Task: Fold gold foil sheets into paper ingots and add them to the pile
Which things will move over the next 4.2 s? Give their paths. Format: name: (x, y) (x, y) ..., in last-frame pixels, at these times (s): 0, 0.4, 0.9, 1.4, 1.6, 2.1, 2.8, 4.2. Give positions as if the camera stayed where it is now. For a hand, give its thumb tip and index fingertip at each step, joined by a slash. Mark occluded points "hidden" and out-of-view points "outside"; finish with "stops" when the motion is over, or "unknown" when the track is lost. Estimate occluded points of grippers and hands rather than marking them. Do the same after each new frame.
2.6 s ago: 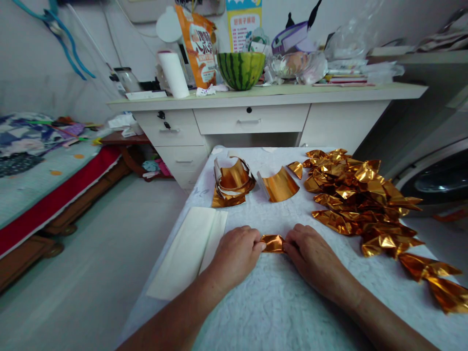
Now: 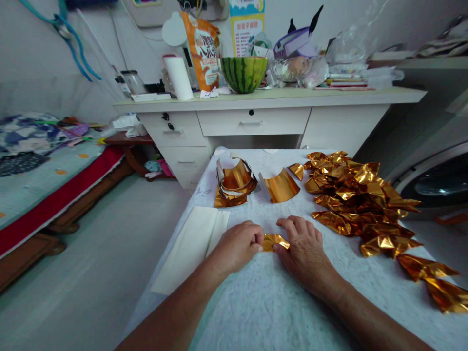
left hand: (257, 246)/(260, 249) (255, 247)/(261, 250) (249, 247)/(262, 248) (248, 247)/(262, 249) (246, 248)/(264, 246) (258, 252)/(264, 242) (263, 245)/(269, 240) (263, 240)/(266, 244)
right hand: (279, 242)/(276, 225) (290, 243)/(283, 225) (298, 244)/(283, 224) (306, 244)/(288, 224) (304, 243)/(290, 231) (295, 251)/(284, 246) (295, 243)/(288, 244) (294, 243)/(292, 246)

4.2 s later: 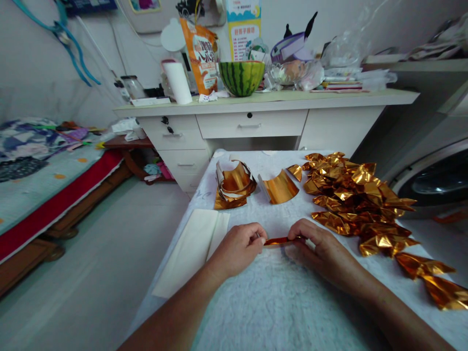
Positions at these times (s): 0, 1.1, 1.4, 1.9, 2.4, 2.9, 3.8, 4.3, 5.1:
left hand: (263, 241)/(266, 245) (271, 240)/(273, 233) (270, 240)/(269, 235) (270, 243)/(268, 240) (274, 252)/(269, 244) (276, 252)/(269, 244) (265, 250)/(278, 248) (268, 237)/(271, 242) (266, 235)/(272, 236)
right hand: (294, 244)/(292, 247) (307, 241)/(301, 237) (307, 241)/(304, 240) (308, 245)/(304, 246) (305, 250)/(302, 247) (302, 254)/(304, 252) (292, 234)/(299, 239) (290, 238)/(292, 243) (290, 241)/(290, 241)

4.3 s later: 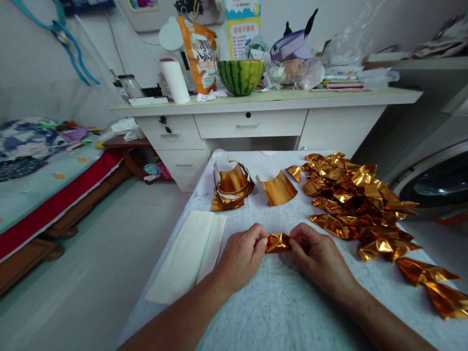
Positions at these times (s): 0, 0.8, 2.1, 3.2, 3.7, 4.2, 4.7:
folded gold foil ingot: (277, 243) (276, 243) (380, 220) hidden hidden hidden hidden
left hand: (265, 240)/(268, 245) (263, 238)/(269, 238) (270, 241)/(273, 232) (261, 232)/(268, 234) (270, 210)/(274, 198) (268, 203)/(268, 201) (268, 203)/(267, 203)
right hand: (288, 241)/(289, 246) (288, 244)/(288, 245) (409, 213)/(406, 213) (294, 242)/(289, 245) stops

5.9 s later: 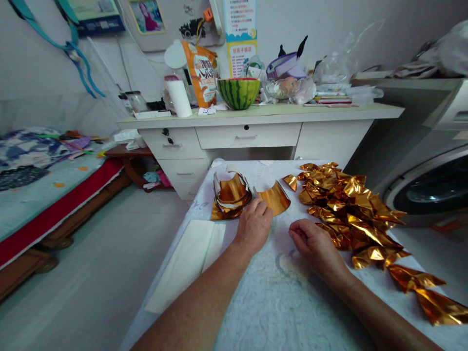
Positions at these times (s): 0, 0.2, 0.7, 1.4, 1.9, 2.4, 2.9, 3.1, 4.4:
gold foil sheet: (274, 199) (276, 200) (276, 199) (281, 191) (287, 228) (282, 229) (284, 238) (280, 237) (280, 250)
left hand: (271, 216)/(270, 217) (270, 215)/(272, 213) (264, 247)/(269, 241) (268, 250)/(272, 238) (263, 231)/(259, 229) (261, 239)/(260, 225) (258, 237)/(260, 236) (256, 234)/(258, 233) (264, 238)/(270, 233)
right hand: (292, 231)/(291, 235) (293, 209)/(294, 211) (293, 197)/(293, 201) (305, 186)/(301, 189) (308, 213)/(304, 213) (307, 216)/(303, 217) (317, 215)/(309, 213) (317, 223)/(312, 225) (286, 238)/(291, 226)

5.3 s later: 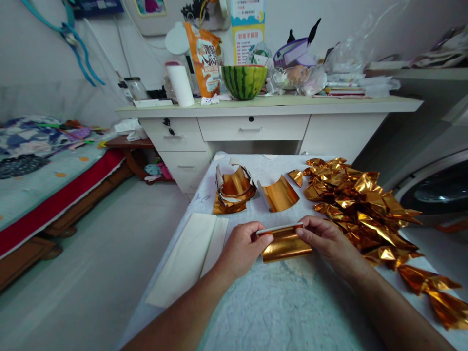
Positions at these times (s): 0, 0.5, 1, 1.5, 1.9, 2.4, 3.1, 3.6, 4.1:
left hand: (272, 236)/(268, 244) (270, 234)/(270, 240) (270, 235)/(269, 241) (270, 235)/(270, 241) (270, 235)/(270, 242) (267, 236)/(268, 239) (262, 240)/(266, 235) (266, 239)/(272, 238) (283, 255)/(282, 253)
right hand: (295, 230)/(298, 236) (295, 232)/(299, 235) (297, 228)/(299, 236) (297, 227)/(299, 236) (297, 228)/(299, 237) (293, 227)/(296, 239) (291, 231)/(289, 238) (290, 232)/(291, 239) (292, 232)/(294, 229)

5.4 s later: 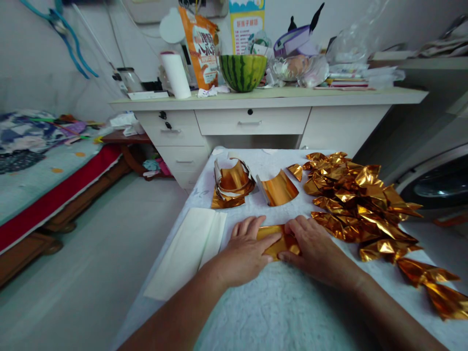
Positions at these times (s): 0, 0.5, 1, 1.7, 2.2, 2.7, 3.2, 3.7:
left hand: (269, 258)/(280, 235) (268, 263)/(279, 234) (259, 263)/(277, 236) (261, 258)/(264, 259) (271, 259)/(269, 264) (267, 257)/(268, 264) (274, 265)/(273, 256) (273, 261)/(274, 255)
right hand: (281, 251)/(287, 238) (292, 251)/(294, 232) (306, 251)/(299, 233) (280, 251)/(284, 259) (273, 253)/(276, 253) (298, 252)/(295, 241) (300, 255)/(296, 257) (294, 253)/(285, 256)

